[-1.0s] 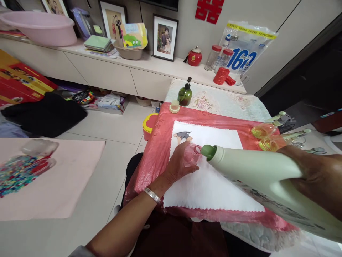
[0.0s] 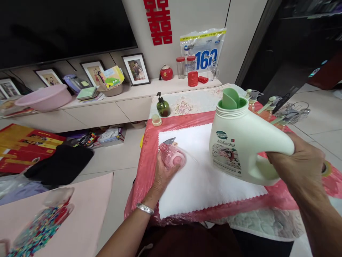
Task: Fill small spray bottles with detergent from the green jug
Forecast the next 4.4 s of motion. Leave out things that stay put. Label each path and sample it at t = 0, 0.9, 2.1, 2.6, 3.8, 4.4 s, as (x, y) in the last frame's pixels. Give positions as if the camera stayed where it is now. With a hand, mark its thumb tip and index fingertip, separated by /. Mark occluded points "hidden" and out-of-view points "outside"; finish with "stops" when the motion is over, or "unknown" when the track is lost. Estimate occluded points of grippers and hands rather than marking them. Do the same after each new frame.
pale green detergent jug: (243, 143) (218, 136) (217, 138) (216, 138) (201, 141) (201, 141)
grey and peach trigger spray head: (169, 142) (169, 142) (169, 142) (169, 142) (169, 143) (173, 82)
left hand: (181, 161)/(170, 146) (181, 168)/(170, 150) (184, 169)/(170, 149) (184, 168)/(170, 149) (180, 170)/(165, 151) (184, 171)/(171, 151)
right hand: (269, 149)/(269, 140) (236, 142)/(236, 139) (235, 137)/(238, 142) (234, 147)/(239, 143) (169, 143)/(174, 141) (172, 102)/(177, 100)

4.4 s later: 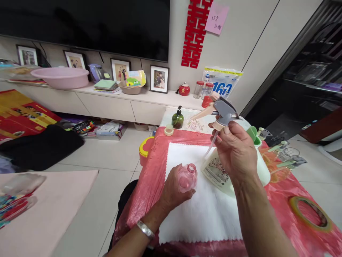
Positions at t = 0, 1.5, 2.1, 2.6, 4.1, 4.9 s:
grey and peach trigger spray head: (223, 111) (193, 162) (192, 161) (191, 163) stops
left hand: (191, 192)/(181, 166) (192, 189)/(192, 171) (192, 189)/(186, 165) (191, 194)/(185, 166) (188, 168)/(187, 172) (184, 167)/(188, 169)
right hand: (222, 127)/(219, 125) (194, 171)/(191, 163) (192, 172)/(190, 164) (192, 173)/(189, 167) (192, 175)/(188, 164) (190, 173)/(190, 169)

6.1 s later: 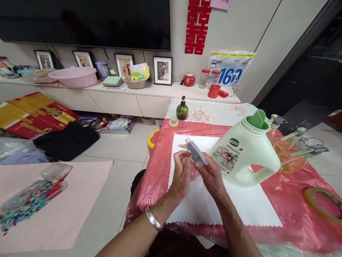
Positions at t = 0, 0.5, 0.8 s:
left hand: (189, 158)/(187, 155) (197, 168)/(188, 155) (196, 169)/(191, 156)

